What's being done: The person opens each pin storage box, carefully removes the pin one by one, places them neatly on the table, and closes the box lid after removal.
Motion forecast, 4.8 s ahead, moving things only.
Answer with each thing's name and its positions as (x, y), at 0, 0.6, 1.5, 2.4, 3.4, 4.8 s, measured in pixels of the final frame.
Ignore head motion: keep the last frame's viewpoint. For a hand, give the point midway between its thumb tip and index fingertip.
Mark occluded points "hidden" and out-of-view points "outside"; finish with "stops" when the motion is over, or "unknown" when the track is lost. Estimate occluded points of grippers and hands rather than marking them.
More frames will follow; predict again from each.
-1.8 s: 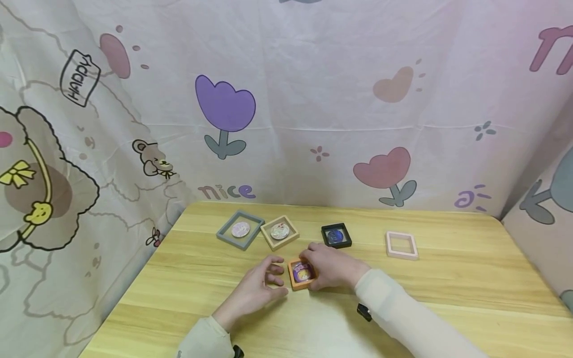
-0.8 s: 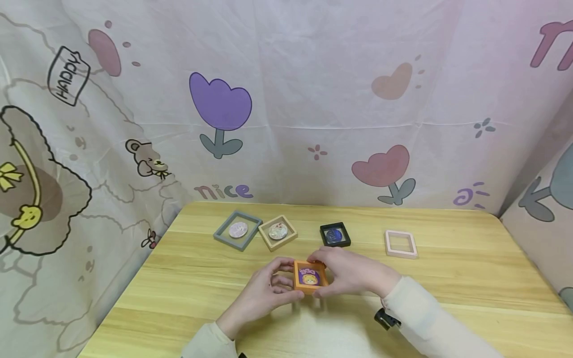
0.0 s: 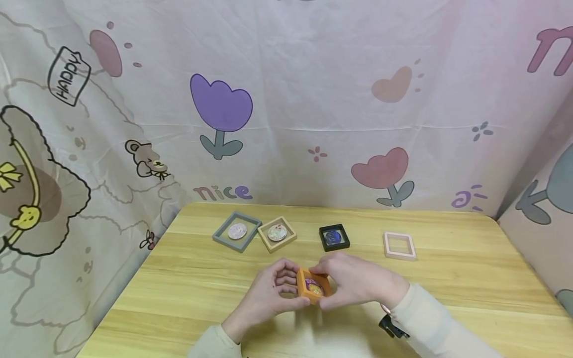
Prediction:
orange square pin box: (313, 286) (316, 291) (318, 294) (314, 276) (318, 273) (319, 273)
round purple cartoon pin: (313, 286) (316, 292) (318, 292) (314, 277) (317, 271) (319, 272)
left hand: (300, 291) (302, 295) (304, 297) (295, 280) (299, 275) (302, 277)
right hand: (311, 297) (322, 304) (325, 305) (308, 281) (317, 274) (319, 274)

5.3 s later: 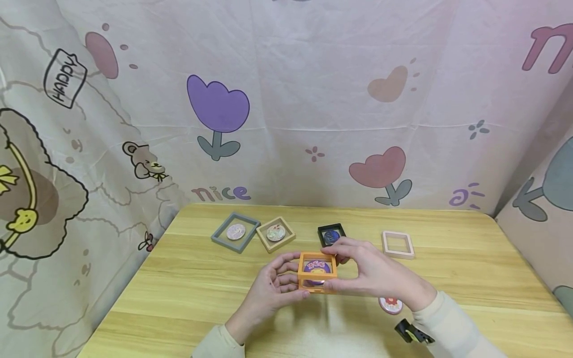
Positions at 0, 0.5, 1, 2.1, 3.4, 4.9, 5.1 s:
right hand: (317, 270) (318, 263) (320, 260) (325, 259) (329, 254) (318, 278) (314, 284)

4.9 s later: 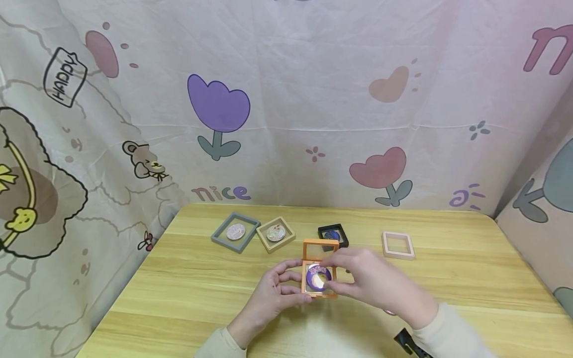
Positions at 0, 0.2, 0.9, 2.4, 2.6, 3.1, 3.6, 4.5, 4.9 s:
orange square pin box: (320, 270) (320, 269) (321, 269) (317, 269) (315, 269) (308, 265) stops
round purple cartoon pin: (319, 277) (319, 278) (319, 279) (330, 281) (338, 279) (360, 282) (362, 293) stops
left hand: (303, 282) (303, 282) (304, 283) (302, 283) (298, 281) (292, 278) stops
right hand: (318, 278) (314, 285) (312, 288) (321, 285) (329, 283) (351, 290) (355, 301) (357, 305) (357, 306)

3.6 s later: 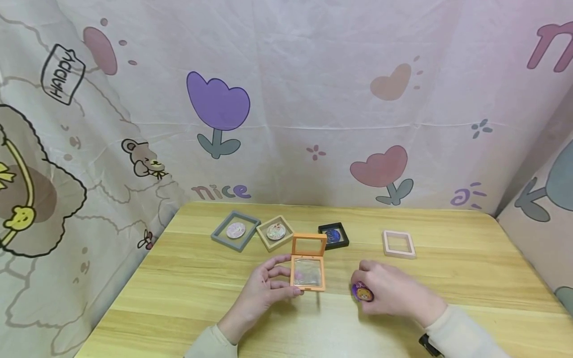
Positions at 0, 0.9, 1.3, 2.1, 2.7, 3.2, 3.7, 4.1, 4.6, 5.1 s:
orange square pin box: (308, 265) (310, 266) (310, 266) (317, 270) (325, 274) stops
left hand: (292, 276) (293, 278) (294, 278) (301, 281) (307, 284) (307, 284) (306, 282) (305, 279) stops
right hand: (356, 301) (357, 304) (357, 305) (338, 252) (335, 250) (328, 257) (327, 262) (326, 267) (325, 274) (324, 279)

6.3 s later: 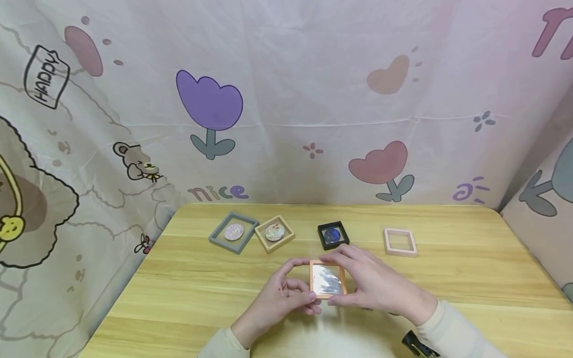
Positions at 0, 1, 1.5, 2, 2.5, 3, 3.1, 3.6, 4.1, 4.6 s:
orange square pin box: (328, 279) (329, 278) (333, 278) (347, 259) (359, 243) (364, 239) stops
left hand: (309, 282) (312, 280) (315, 280) (313, 280) (312, 282) (311, 283) (311, 283) (311, 284) (306, 278) (301, 271)
right hand: (318, 283) (320, 282) (324, 281) (341, 262) (353, 245) (359, 239) (359, 239) (359, 241) (359, 242) (355, 240)

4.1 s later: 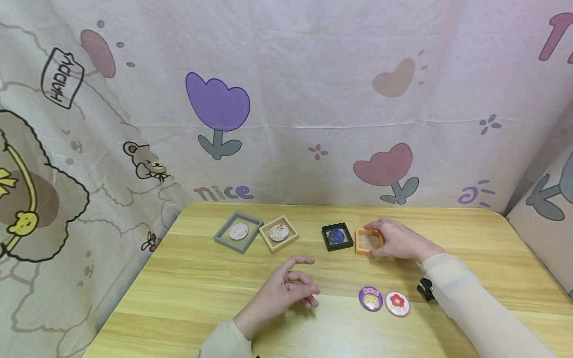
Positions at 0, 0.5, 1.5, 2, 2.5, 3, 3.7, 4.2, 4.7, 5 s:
black square box with blue pin: (338, 236) (338, 236) (337, 236) (333, 237) (328, 236) (326, 238) (327, 240) (329, 244) (327, 254) (327, 262)
left hand: (310, 278) (305, 270) (305, 247) (306, 239) (309, 236) (306, 237) (315, 243) (315, 245) (313, 252) (314, 260)
right hand: (363, 244) (359, 241) (337, 237) (328, 239) (321, 240) (321, 240) (322, 240) (323, 245) (323, 255) (323, 262)

